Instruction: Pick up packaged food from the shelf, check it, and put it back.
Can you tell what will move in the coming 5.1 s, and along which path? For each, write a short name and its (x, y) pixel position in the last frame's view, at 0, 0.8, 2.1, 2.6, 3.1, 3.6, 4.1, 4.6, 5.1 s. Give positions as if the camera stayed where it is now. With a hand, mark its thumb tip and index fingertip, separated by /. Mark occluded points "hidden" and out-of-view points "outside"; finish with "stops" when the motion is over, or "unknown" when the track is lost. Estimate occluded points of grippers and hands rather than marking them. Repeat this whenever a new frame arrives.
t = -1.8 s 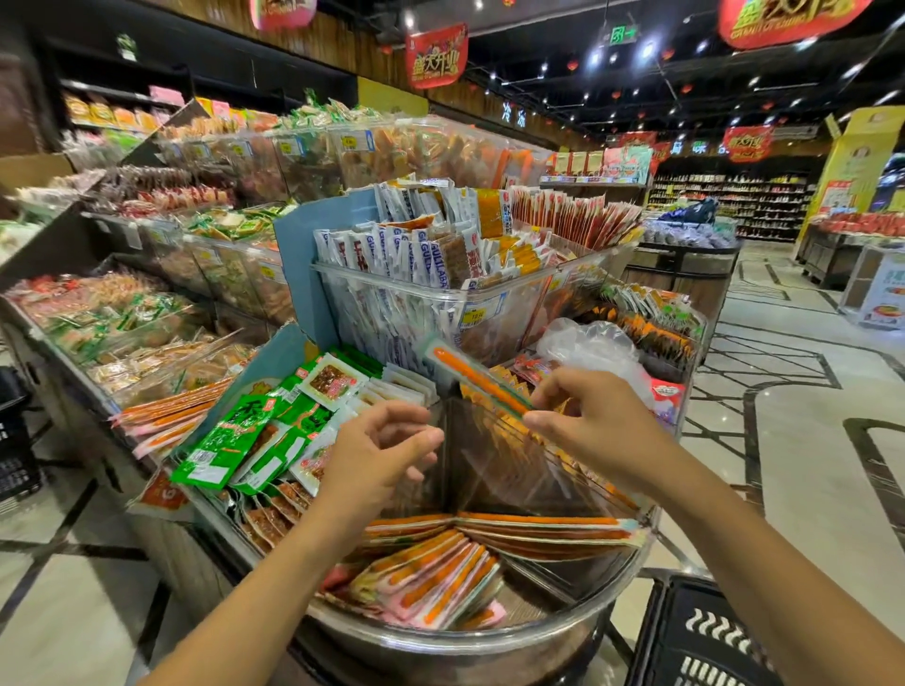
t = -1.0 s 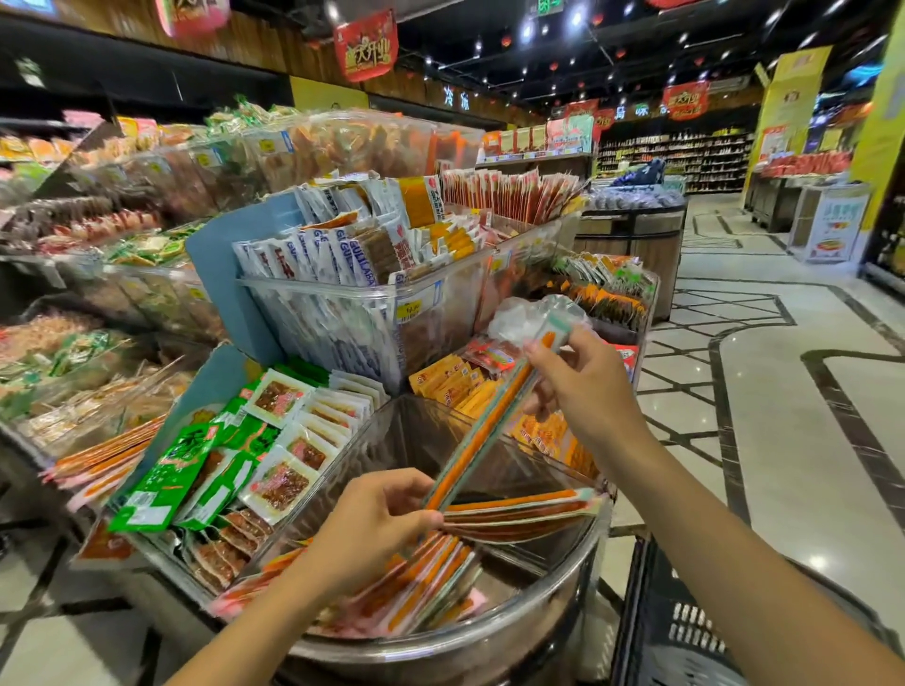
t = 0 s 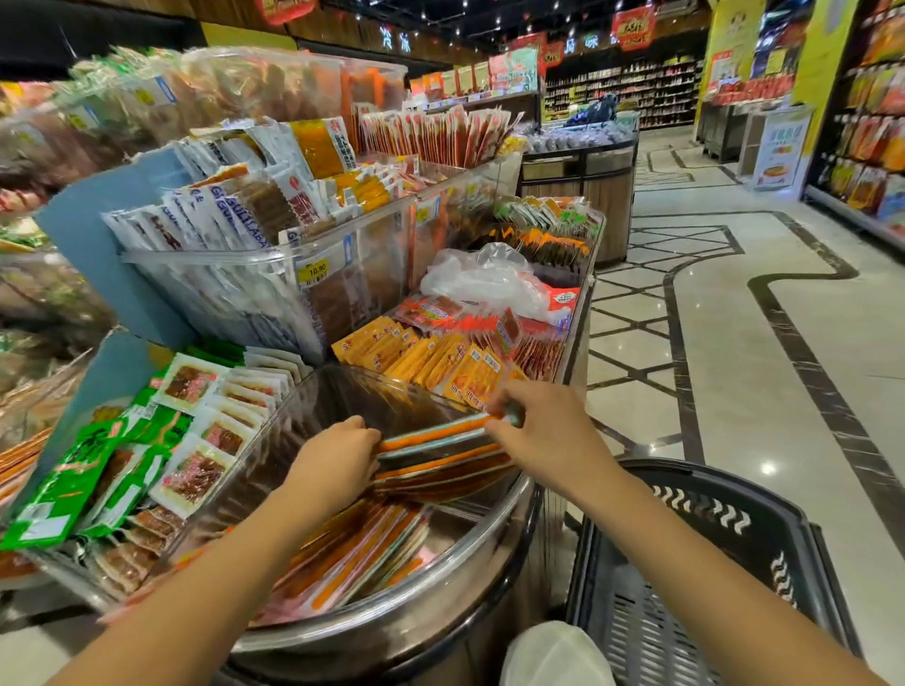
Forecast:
teal-edged snack stick packet: (441, 436) (437, 472) stops
pink-edged snack stick packet: hidden hidden hidden (295, 545) (327, 436) (347, 436) (330, 426) (352, 386) (356, 378)
left hand: (382, 452)/(382, 444) (359, 435)/(367, 421) (258, 457)/(254, 428) (257, 455)/(254, 427) (338, 465)/(348, 451) (365, 491)/(370, 475) (349, 480)/(357, 462) (361, 488)/(365, 480) (343, 477)/(348, 464)
right hand: (483, 421)/(484, 414) (451, 419)/(463, 409) (310, 582)/(298, 566) (289, 549)/(297, 526) (342, 330)/(357, 347) (384, 305)/(376, 352) (346, 399)/(344, 416) (350, 410)/(353, 412) (358, 421)/(342, 399)

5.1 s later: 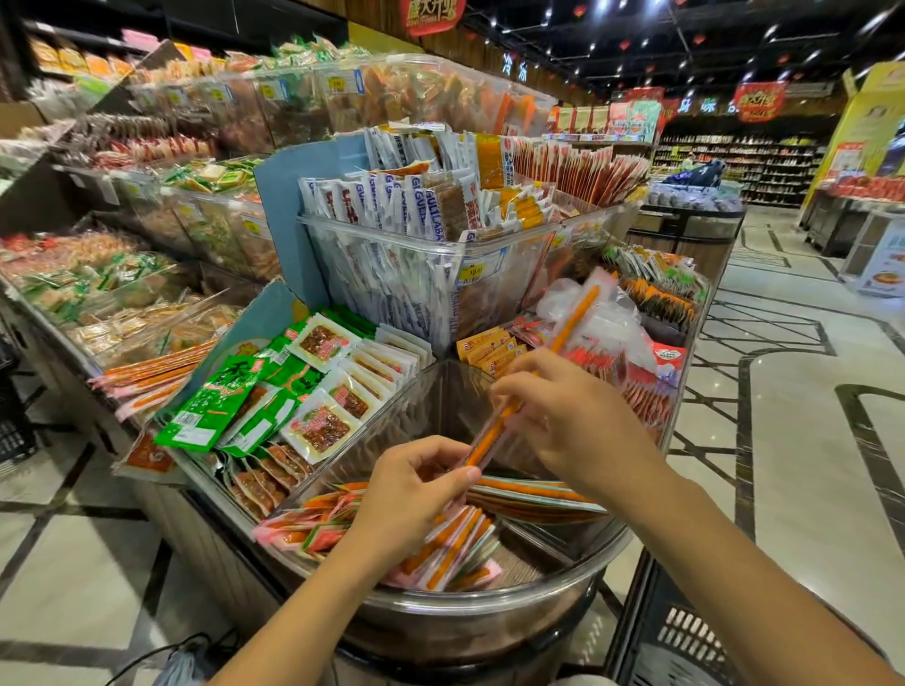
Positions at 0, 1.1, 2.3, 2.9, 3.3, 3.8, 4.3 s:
pink-edged snack stick packet: (526, 382) (552, 404) (539, 419) (556, 449) (572, 475) (541, 480) (541, 480)
left hand: (474, 469)/(483, 459) (517, 480)/(523, 478) (456, 459)/(455, 451) (475, 455)/(474, 440) (488, 469)/(486, 468) (423, 411)/(435, 397) (379, 435)/(389, 397)
right hand: (505, 421)/(497, 397) (559, 365)/(568, 375) (625, 391)/(607, 375) (610, 433)/(613, 438) (619, 459)/(622, 463) (558, 454)/(564, 452) (406, 529)/(389, 499)

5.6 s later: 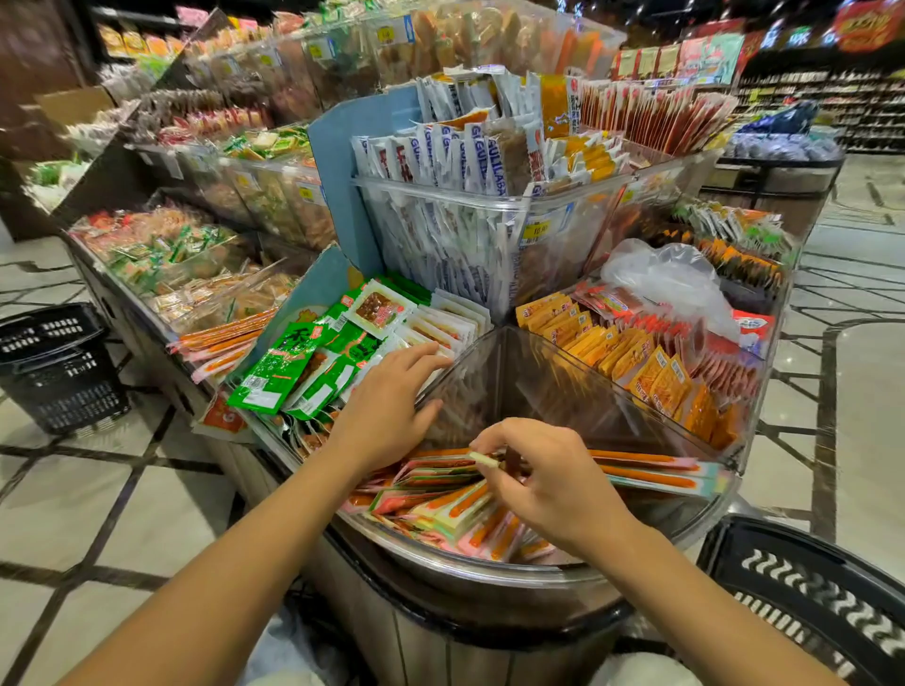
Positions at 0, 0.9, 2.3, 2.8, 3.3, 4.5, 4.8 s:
pale green snack stick packet: (488, 467) (615, 437) (624, 371) (584, 422) (648, 342) (641, 417) (644, 437)
left hand: (443, 398)/(450, 359) (577, 466)/(587, 472) (569, 468)/(575, 463) (541, 443)/(551, 436) (556, 420)/(558, 407) (541, 434)/(544, 409) (549, 425)/(551, 424)
right hand: (477, 468)/(475, 455) (636, 277)/(620, 305) (607, 377)/(607, 389) (591, 407)/(576, 385) (628, 324)/(640, 331) (734, 395)/(705, 431) (704, 430)/(698, 423)

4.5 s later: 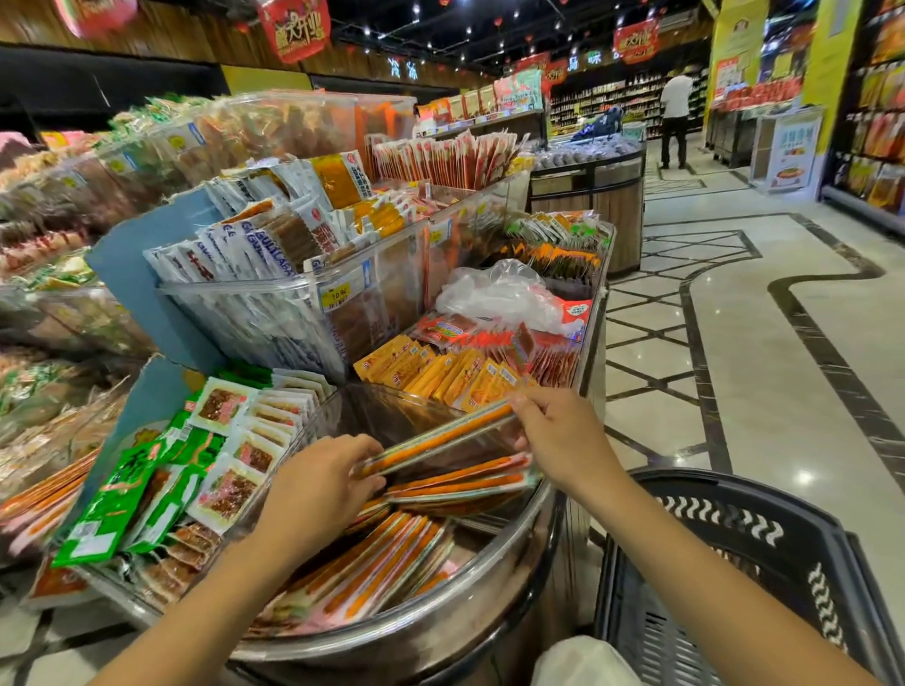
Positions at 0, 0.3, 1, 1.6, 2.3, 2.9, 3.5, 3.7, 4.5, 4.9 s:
pale green snack stick packet: (441, 437) (457, 451) (467, 466) (439, 475) stops
pink-edged snack stick packet: hidden hidden hidden hidden hidden (285, 577) (309, 489) (353, 465) (382, 448) (389, 453)
left hand: (387, 477)/(384, 452) (404, 462)/(410, 460) (415, 479)/(425, 471) (291, 466)/(291, 433) (292, 470)/(289, 430) (293, 469)/(290, 431) (292, 467)/(289, 430) (293, 467)/(290, 430) (393, 494)/(402, 479) (396, 496)/(404, 485)
right hand: (518, 390)/(513, 426) (506, 427)/(503, 422) (495, 448)/(509, 430) (361, 494)/(355, 477) (285, 556)/(280, 552) (289, 573)/(272, 554) (287, 498)/(308, 461) (308, 408)/(339, 393) (363, 312)/(372, 328) (394, 306)/(385, 334)

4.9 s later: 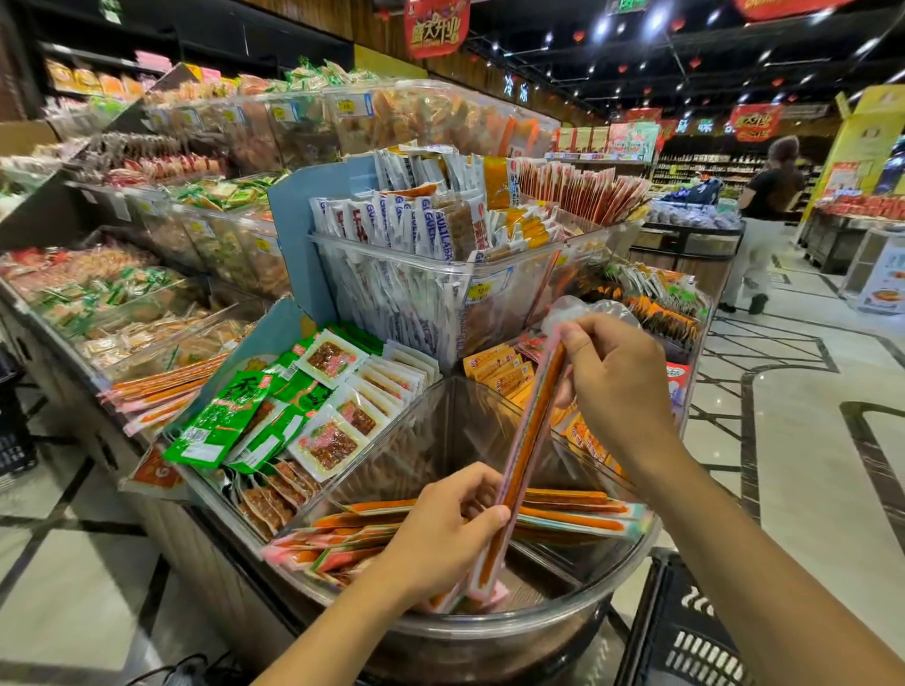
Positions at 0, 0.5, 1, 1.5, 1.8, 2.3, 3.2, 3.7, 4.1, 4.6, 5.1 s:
pink-edged snack stick packet: (520, 460) (507, 440) (533, 406) (556, 398) (520, 417) (557, 377) (545, 426) (557, 436) (577, 445) (586, 452) (563, 485)
left hand: (506, 503)/(518, 496) (493, 482)/(507, 473) (508, 509)/(510, 496) (478, 482)/(488, 477) (437, 412)/(427, 385) (500, 479)/(503, 466) (458, 485)/(448, 472) (457, 474)/(454, 456) (464, 484)/(458, 468) (452, 477)/(455, 473) (451, 462)/(458, 468)
right hand: (572, 322)/(554, 345) (506, 393)/(505, 400) (528, 387)/(530, 407) (510, 429)/(497, 399) (494, 419)/(493, 409) (536, 371)/(537, 378) (623, 373)/(600, 378) (635, 396)/(629, 412) (658, 410)/(655, 402) (670, 424)/(668, 417) (617, 475)/(616, 475)

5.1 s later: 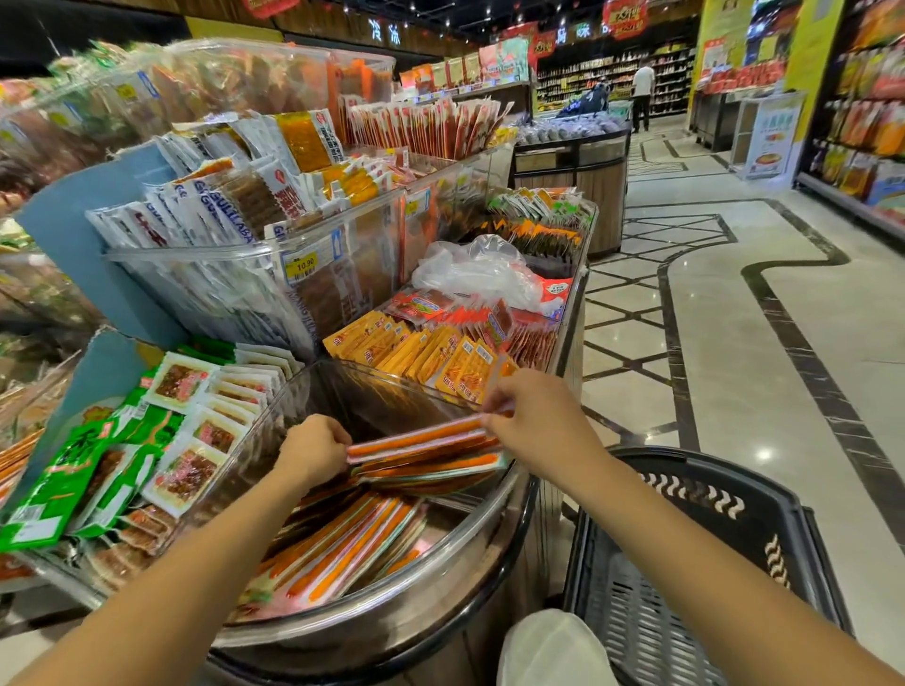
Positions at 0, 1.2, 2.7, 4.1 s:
pink-edged snack stick packet: (421, 440) (335, 513) stops
yellow-edged snack stick packet: hidden hidden (277, 456) (340, 418)
left hand: (343, 446)/(351, 449) (246, 436)/(255, 411) (238, 449)/(246, 425) (335, 467)/(345, 451)
right hand: (477, 412)/(478, 412) (358, 453)/(363, 449) (265, 447)/(272, 429) (318, 377)/(328, 395)

